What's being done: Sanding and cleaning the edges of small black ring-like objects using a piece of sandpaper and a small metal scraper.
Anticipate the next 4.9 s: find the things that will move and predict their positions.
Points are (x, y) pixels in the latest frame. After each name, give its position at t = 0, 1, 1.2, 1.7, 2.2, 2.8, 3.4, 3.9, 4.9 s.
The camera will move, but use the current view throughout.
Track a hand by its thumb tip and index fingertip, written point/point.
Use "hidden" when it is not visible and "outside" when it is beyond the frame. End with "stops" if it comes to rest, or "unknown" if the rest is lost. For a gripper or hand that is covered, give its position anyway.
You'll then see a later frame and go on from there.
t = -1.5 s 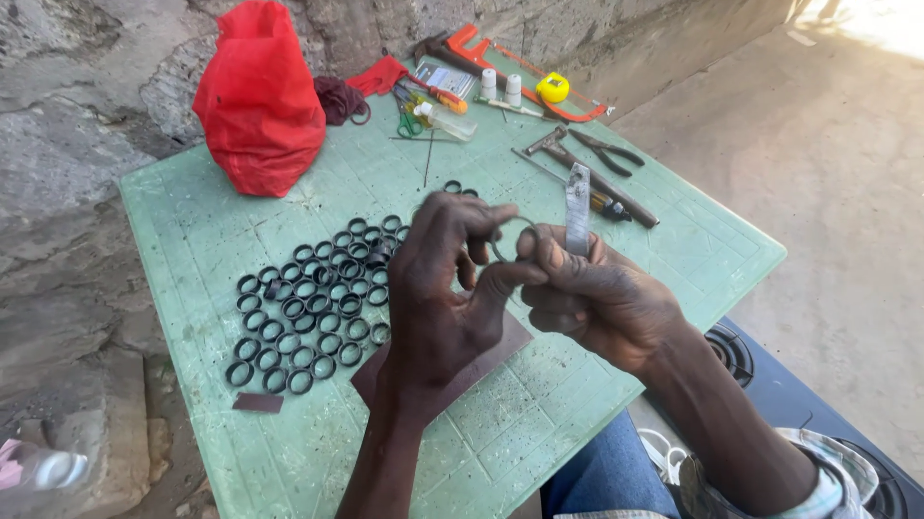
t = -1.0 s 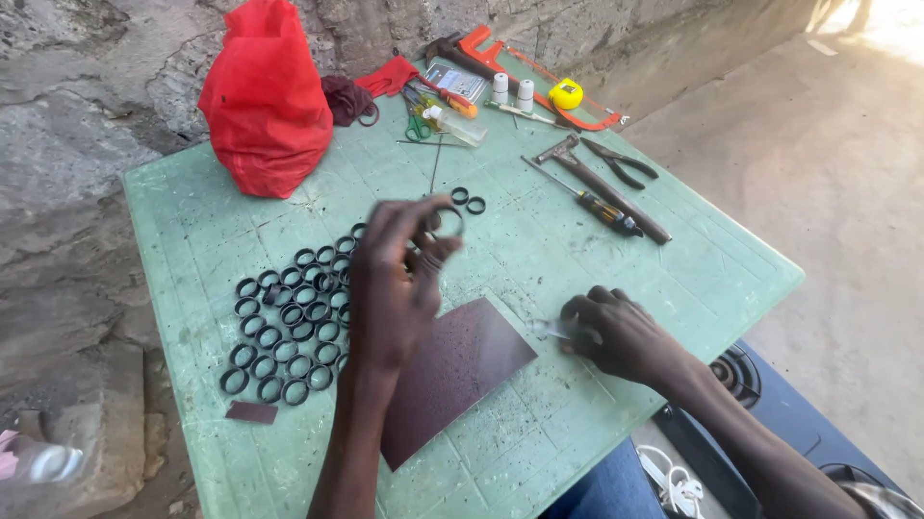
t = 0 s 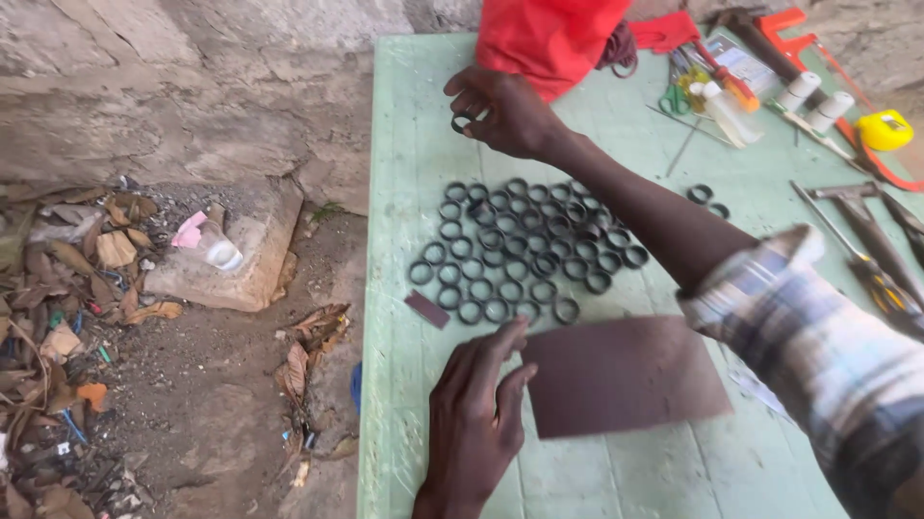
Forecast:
black plastic ring: (465, 124) (398, 114) stops
black plastic ring: (718, 212) (718, 212) (691, 196) (491, 107) (425, 100) (417, 113) stops
black plastic ring: (699, 193) (699, 193) (689, 180) hidden hidden (411, 66) (413, 94) (407, 91) (401, 96)
left hand: (525, 366)/(521, 316) (515, 374)/(490, 393) (524, 374)/(498, 397) (539, 386)/(504, 404) (552, 389)/(521, 414) (540, 388)/(523, 412) stops
right hand: (466, 129)/(451, 90) (689, 164)/(688, 117) (691, 203)/(691, 175) (504, 117)/(491, 95) (437, 110)/(423, 83) (412, 74)/(406, 59) (414, 82)/(409, 76) (434, 84)/(425, 76) (432, 73)/(409, 84)

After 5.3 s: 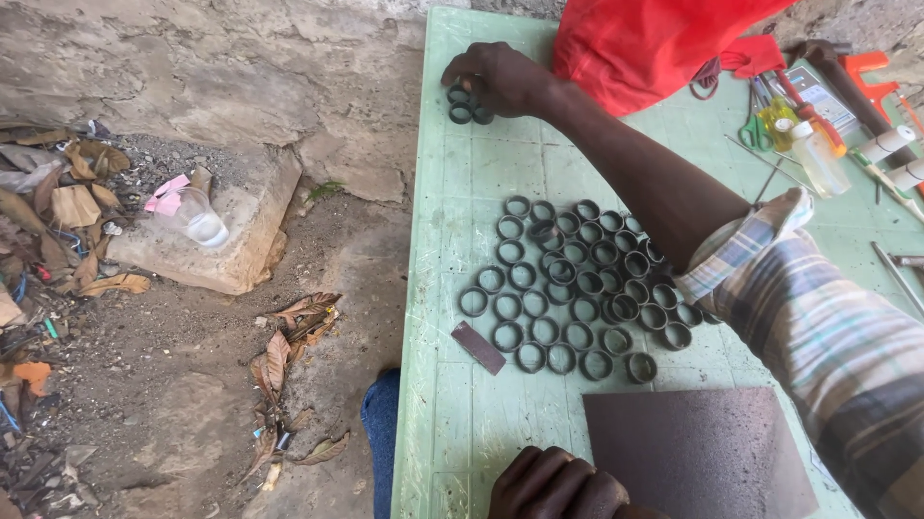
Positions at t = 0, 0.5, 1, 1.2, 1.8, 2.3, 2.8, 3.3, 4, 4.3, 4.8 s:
black plastic ring: (459, 95) (506, 122) (506, 122) (506, 122) (506, 122) (506, 122) (506, 122) (506, 122) hidden hidden hidden
black plastic ring: (722, 307) (722, 307) (722, 307) (741, 286) outside outside hidden outside (779, 459) (737, 471) (722, 434)
large sandpaper sheet: (696, 456) (696, 456) (696, 456) (696, 456) (696, 456) (696, 456) (696, 456) (696, 456) (632, 424) (631, 424) (629, 410)
left hand: (643, 479)/(592, 499) (646, 499)/(600, 497) outside/(744, 436) (756, 497)/(708, 423) (727, 506)/(695, 451) outside/(703, 457) outside/(700, 455) outside/(715, 463) (704, 494)/(666, 373) (705, 488)/(671, 366) (697, 485)/(659, 364)
right hand: (467, 80)/(447, 78) (708, 184)/(699, 166) (705, 298)/(711, 258) (715, 291)/(719, 261) outside outside outside outside (766, 466)/(764, 437) (728, 487)/(723, 461) (746, 445)/(724, 440)

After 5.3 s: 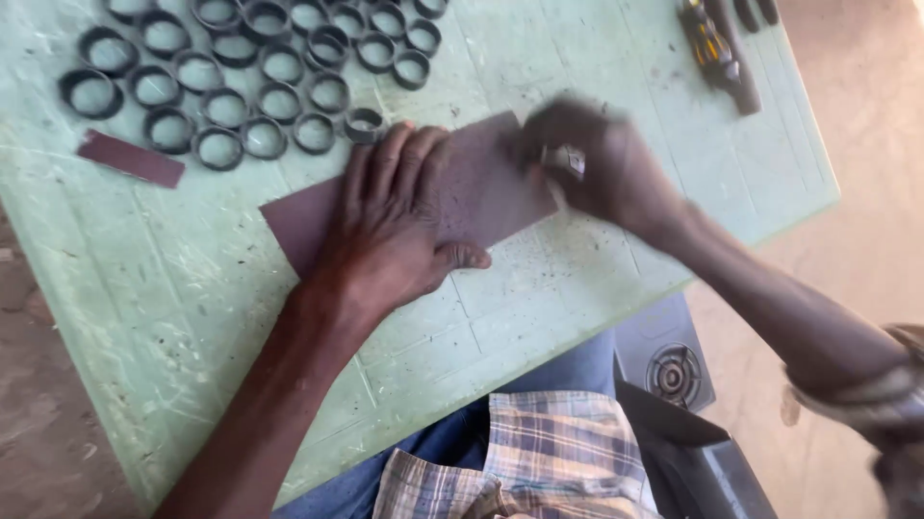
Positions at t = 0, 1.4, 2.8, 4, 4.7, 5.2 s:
black plastic ring: (523, 150) (494, 239) (529, 123) (511, 206) (515, 181) (531, 152)
large sandpaper sheet: (411, 205) (409, 217) (413, 173) (408, 214) (401, 205) (411, 199)
left hand: (490, 275)/(443, 143) (492, 267)/(433, 135) (499, 272)/(449, 132) (483, 281)/(488, 161) (483, 278)/(489, 144) (492, 271)/(491, 151)
right hand: (540, 164)/(523, 157) (540, 221)/(515, 204) (549, 164)/(532, 164) (508, 224)/(507, 186) (529, 207)/(519, 184) (531, 188)/(525, 164)

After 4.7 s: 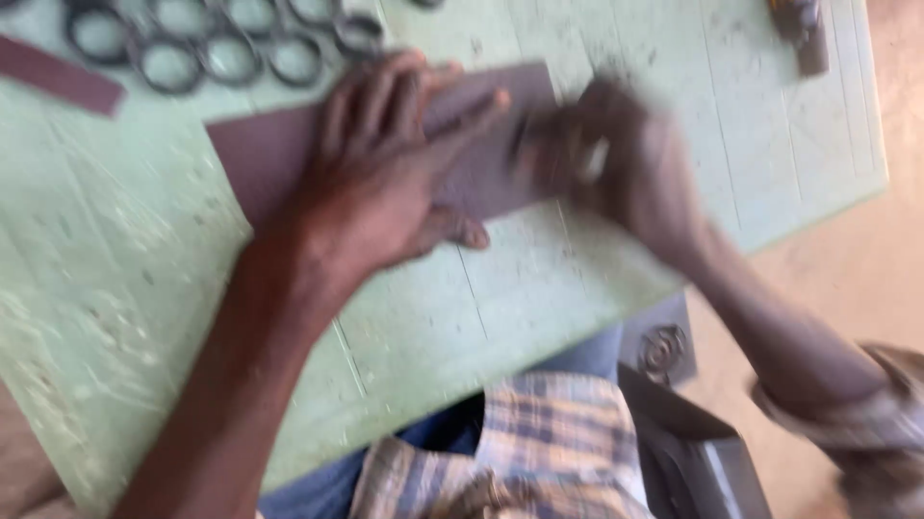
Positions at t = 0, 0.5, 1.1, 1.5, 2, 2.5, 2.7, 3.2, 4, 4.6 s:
black plastic ring: (531, 141) (556, 107) (566, 89) (548, 142) (550, 144) (521, 189) (549, 148) (534, 174) (552, 131) (520, 189)
large sandpaper sheet: (390, 156) (402, 149) (406, 139) (411, 148) (416, 164) (414, 157) (413, 153) (423, 162) (420, 151) (426, 159)
left hand: (479, 253)/(505, 91) (491, 247)/(507, 101) (497, 247)/(519, 93) (494, 254)/(517, 93) (498, 255)/(508, 103) (493, 252)/(511, 107) (495, 255)/(514, 109) (493, 259)/(516, 115) (487, 258)/(516, 106) (486, 257)/(513, 108)
right hand: (543, 176)/(535, 146) (549, 153)/(545, 121) (553, 160)/(568, 136) (532, 185)/(554, 163) (555, 173)/(537, 104) (542, 183)/(532, 160) (551, 169)/(550, 134) (549, 177)/(544, 154) (535, 174)/(530, 158) (535, 183)/(530, 160)

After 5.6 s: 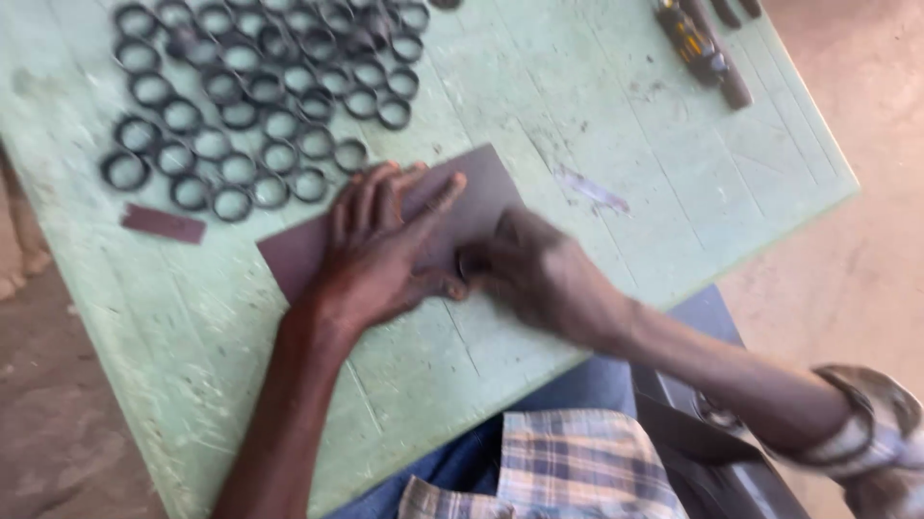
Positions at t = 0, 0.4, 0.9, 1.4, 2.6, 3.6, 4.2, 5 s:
black plastic ring: (471, 262) (493, 171) (477, 216) (476, 207) (468, 240) (452, 267) (484, 200) (500, 177)
large sandpaper sheet: (397, 238) (380, 227) (377, 235) (374, 235) stops
left hand: (455, 295)/(453, 175) (453, 298)/(452, 173) (444, 302)/(448, 174) (444, 307)/(444, 176) (444, 309)/(440, 182) stops
right hand: (485, 254)/(470, 235) (493, 207)/(504, 210) (475, 244)/(466, 220) (474, 232)/(464, 222) (469, 254)/(462, 222) (463, 270)/(452, 250) (475, 235)/(465, 217) (510, 199)/(495, 161)

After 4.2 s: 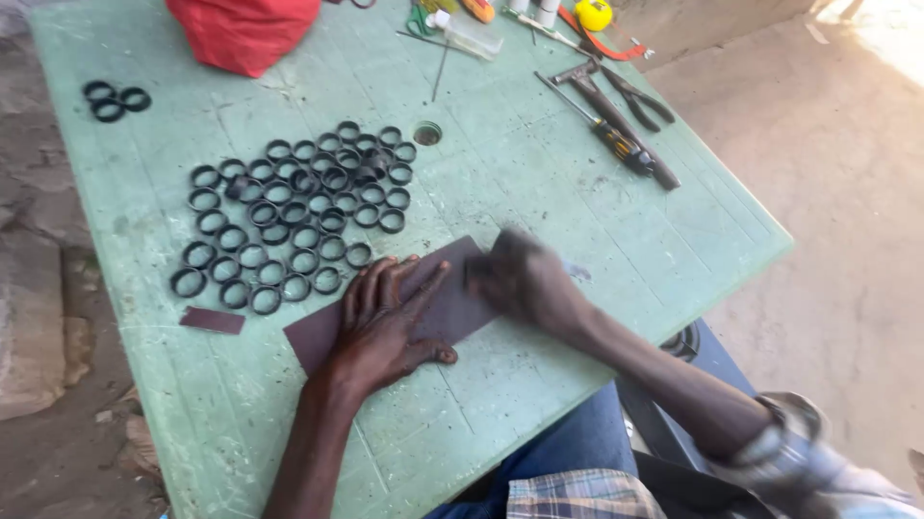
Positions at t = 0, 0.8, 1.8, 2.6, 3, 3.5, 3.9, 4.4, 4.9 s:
black plastic ring: (476, 274) (484, 254) (542, 156) (478, 85) (426, 52) (416, 53) (410, 33) (402, 37) (384, 67)
small metal scraper blade: (576, 271) hidden (548, 256) (596, 50) (546, 21) outside outside (442, 5) outside
large sandpaper sheet: (396, 316) (394, 315) (441, 304) stops
left hand: (459, 371)/(447, 270) (454, 370)/(441, 264) (547, 196)/(562, 127) (496, 121)/(476, 36) (453, 80)/outside (387, 29)/(424, 41) (392, 10)/(411, 14) (399, 31)/(400, 3) (322, 8)/(423, 92)
right hand: (473, 301)/(465, 289) (493, 268)/(479, 244) (549, 260)/(550, 248) (593, 83)/(586, 66) (477, 55)/(471, 55) (463, 13)/outside (465, 32)/(460, 27) (447, 48)/(447, 33) (427, 41)/(434, 18)

